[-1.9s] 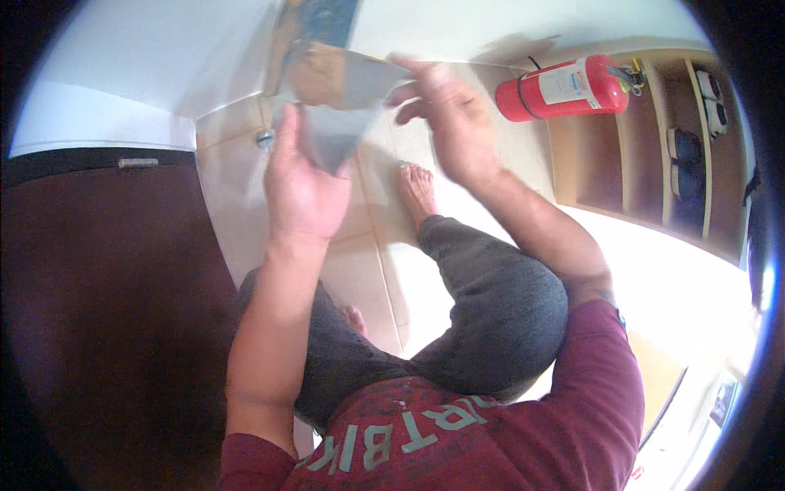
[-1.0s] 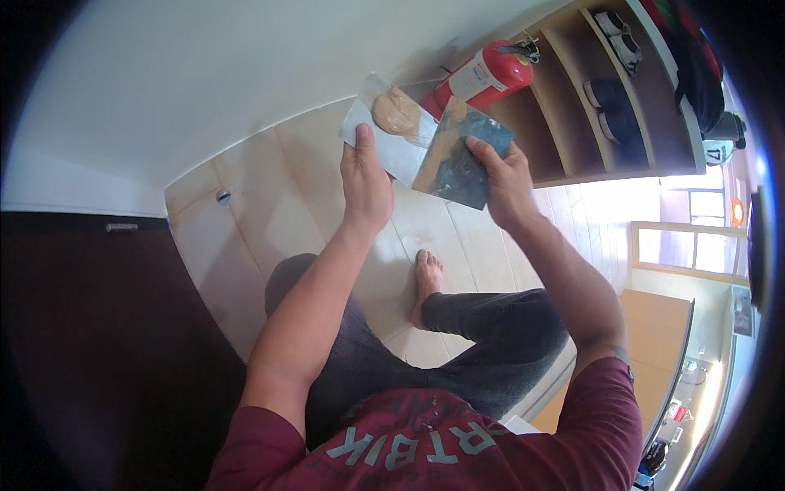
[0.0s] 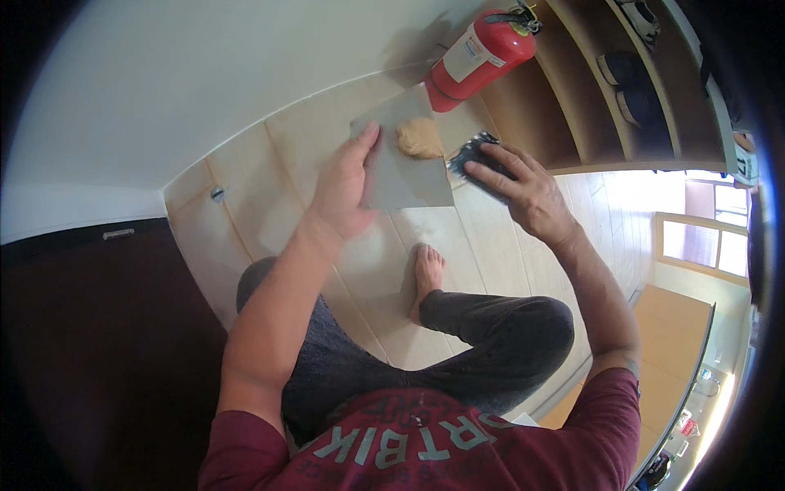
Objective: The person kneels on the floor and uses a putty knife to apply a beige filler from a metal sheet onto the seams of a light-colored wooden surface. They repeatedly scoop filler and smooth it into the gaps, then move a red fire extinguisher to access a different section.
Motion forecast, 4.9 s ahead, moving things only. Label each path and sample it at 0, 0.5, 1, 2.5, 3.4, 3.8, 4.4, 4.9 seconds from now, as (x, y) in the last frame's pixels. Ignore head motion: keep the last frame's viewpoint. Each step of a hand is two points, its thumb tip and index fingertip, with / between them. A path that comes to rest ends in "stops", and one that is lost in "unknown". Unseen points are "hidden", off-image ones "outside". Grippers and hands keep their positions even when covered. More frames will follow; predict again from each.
silver metal sheet with beige filler: (405, 150) (322, 101) (513, 193) (475, 182) (368, 132) (231, 186) (203, 197) (215, 192)
dark blue putty scraper: (473, 160) (402, 140) (363, 166) (364, 153) (347, 146) (340, 143) (332, 110) (336, 108)
left hand: (372, 120)/(400, 123) (292, 76)/(308, 77) (499, 170)/(507, 192) (464, 159)/(476, 175) (343, 107)/(355, 106) (157, 177)/(169, 143) (128, 224)/(132, 196) (139, 207)/(148, 182)
right hand: (507, 182)/(468, 159) (432, 153)/(400, 138) (373, 179)/(378, 168) (381, 160)/(372, 151) (387, 180)/(390, 175) (346, 152)/(352, 148) (331, 132)/(336, 126) (352, 109)/(346, 106)

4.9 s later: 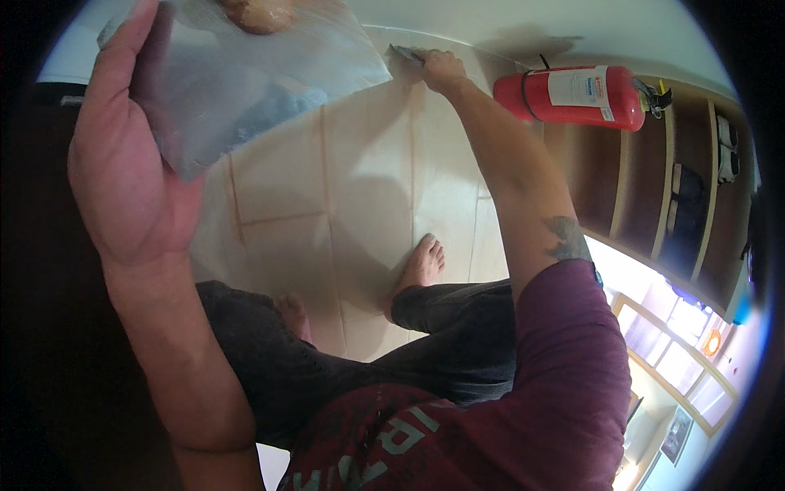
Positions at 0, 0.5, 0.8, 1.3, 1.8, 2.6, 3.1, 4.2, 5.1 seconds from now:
silver metal sheet with beige filler: (251, 71) (337, 32) (323, 42) (287, 50) (293, 69) (193, 138) (209, 129) (246, 86) (231, 106)
dark blue putty scraper: (408, 55) (411, 125) (432, 84) (435, 73) (429, 64) (401, 54) (401, 43) (416, 71) (445, 72)
left hand: (116, 48)/(153, 14) outside outside (210, 10)/outside (213, 20)/(244, 11) (86, 160)/(113, 107) (101, 175)/(115, 109) (162, 64)/(186, 51) (138, 96)/(167, 67)
right hand: (425, 65)/(419, 58) (437, 136)/(426, 132) (448, 98)/(436, 81) (453, 83)/(442, 65) (430, 75)/(435, 76) (415, 65)/(407, 54) (411, 54)/(410, 36) (430, 82)/(418, 79) (442, 85)/(439, 73)

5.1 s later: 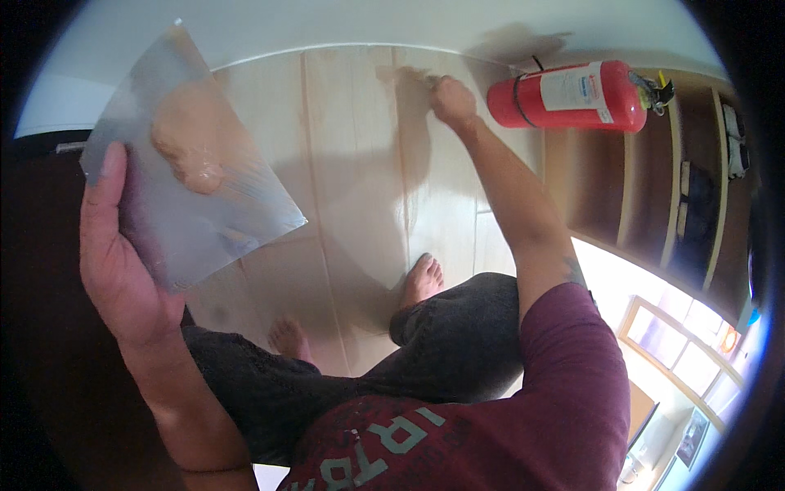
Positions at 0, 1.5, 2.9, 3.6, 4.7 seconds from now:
silver metal sheet with beige filler: (190, 166) (198, 160) (196, 178) (238, 135) (338, 85)
dark blue putty scraper: (434, 83) (465, 96) (457, 86) (382, 105) (419, 184)
left hand: (105, 174)/(131, 136) (118, 159)/(147, 129) (112, 181)/(140, 144) (162, 129)/(193, 104) (305, 81)/(310, 71)
right hand: (432, 98)/(428, 85) (470, 108)/(468, 99) (460, 96)/(466, 96) (407, 84)/(379, 87) (437, 173)/(412, 183)

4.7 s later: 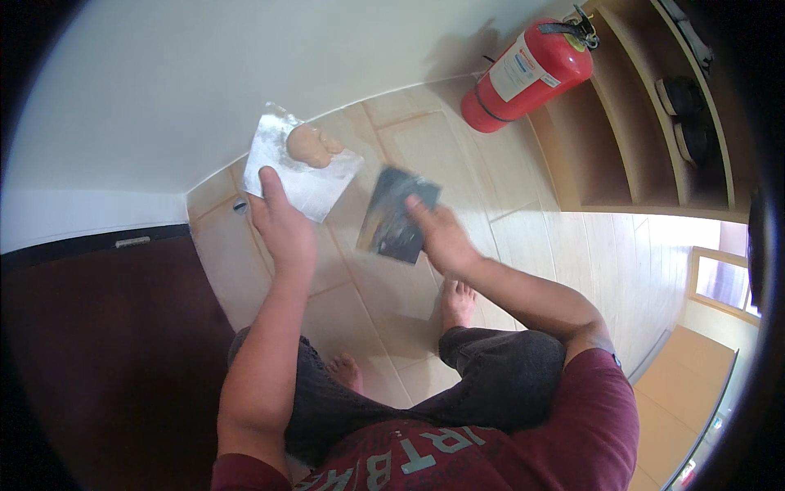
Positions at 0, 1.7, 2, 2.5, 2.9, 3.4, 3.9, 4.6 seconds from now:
silver metal sheet with beige filler: (300, 163) (340, 217) (276, 239) (270, 246) (278, 245) (287, 251) (300, 244) (299, 244)
dark blue putty scraper: (397, 215) (404, 241) (422, 127) (434, 113) (404, 122) (421, 129) (441, 150) (439, 127)
left hand: (273, 171)/(281, 159) (330, 184)/(344, 191) (247, 211)/(259, 205) (243, 225)/(257, 219) (250, 222)/(263, 214) (254, 232)/(267, 222) (269, 223)/(282, 213) (266, 218)/(274, 211)
right hand: (405, 201)/(395, 215) (441, 256)/(399, 245) (441, 142)/(426, 120) (450, 128)/(449, 119) (419, 133)/(421, 134) (437, 140)/(442, 135) (447, 164)/(452, 160) (454, 138)/(445, 129)

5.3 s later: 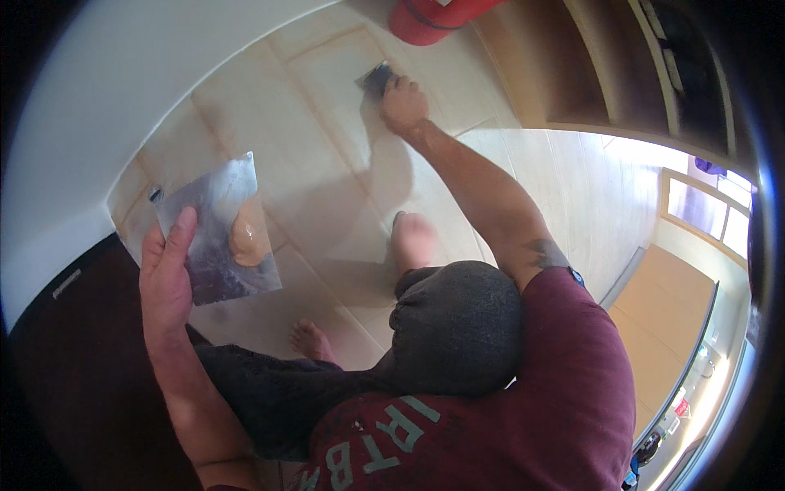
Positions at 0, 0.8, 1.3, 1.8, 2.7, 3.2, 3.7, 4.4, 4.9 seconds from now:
silver metal sheet with beige filler: (221, 233) (230, 214) (227, 197) (235, 194) (329, 118) (312, 42) (286, 56) (253, 83) (209, 97)
dark blue putty scraper: (377, 81) (386, 60) (427, 123) (405, 101) (456, 145) (457, 126) (423, 131) (393, 104) (399, 101)
left hand: (181, 217)/(192, 195) (195, 189)/(214, 183) (191, 173)/(211, 165) (200, 171)/(220, 163) (303, 78)/(324, 84) (247, 26)/(272, 21) (205, 42)/(242, 27) (165, 70)/(200, 48) (117, 107)/(158, 76)
right hand: (394, 96)/(397, 87) (394, 75)/(391, 61) (439, 135)/(433, 128) (417, 116)/(410, 106) (491, 165)/(448, 133) (466, 142)/(456, 130) (426, 149)/(429, 145) (390, 106)/(399, 108) (408, 114)/(413, 107)

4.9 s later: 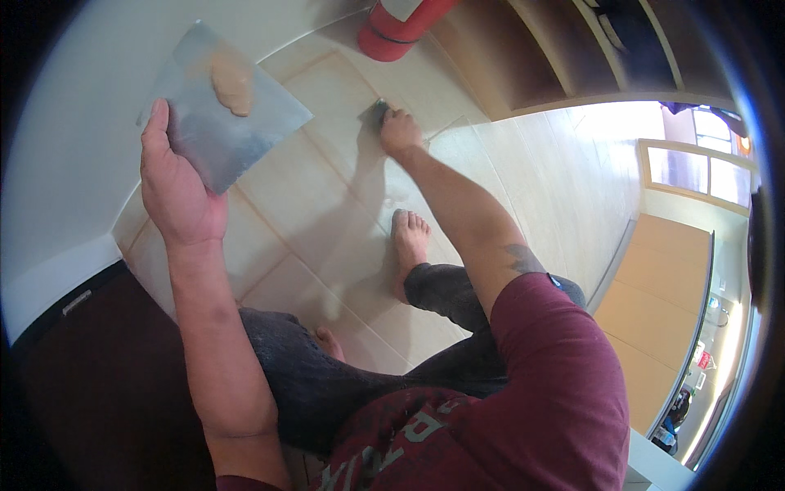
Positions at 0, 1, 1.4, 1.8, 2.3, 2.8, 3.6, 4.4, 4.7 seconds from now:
silver metal sheet with beige filler: (224, 107) (298, 96) (373, 91) (315, 87) (302, 82) (321, 158) (252, 146) (233, 150) (235, 147)
dark blue putty scraper: (377, 114) (422, 164) (393, 59) (382, 108) (395, 172) (387, 67) (258, 76) stops
red fire extinguisher: (402, 22) (402, 22) (402, 22) (402, 22) (402, 22) (402, 22) outside (550, 25) (591, 57)
left hand: (150, 110)/(179, 91) (239, 83)/(267, 72) (314, 81)/(338, 75) (283, 86)/(322, 67) (249, 76)/(276, 63) (279, 128)/(318, 116) (218, 137)/(233, 127) (204, 135)/(220, 124) (203, 132)/(220, 123)
right hand: (386, 124)/(389, 118) (446, 165)/(433, 163) (433, 117)/(390, 51) (447, 144)/(370, 99) (424, 144)/(422, 129) (418, 62)/(389, 83) outside outside/(539, 4) (575, 30)/(582, 37)

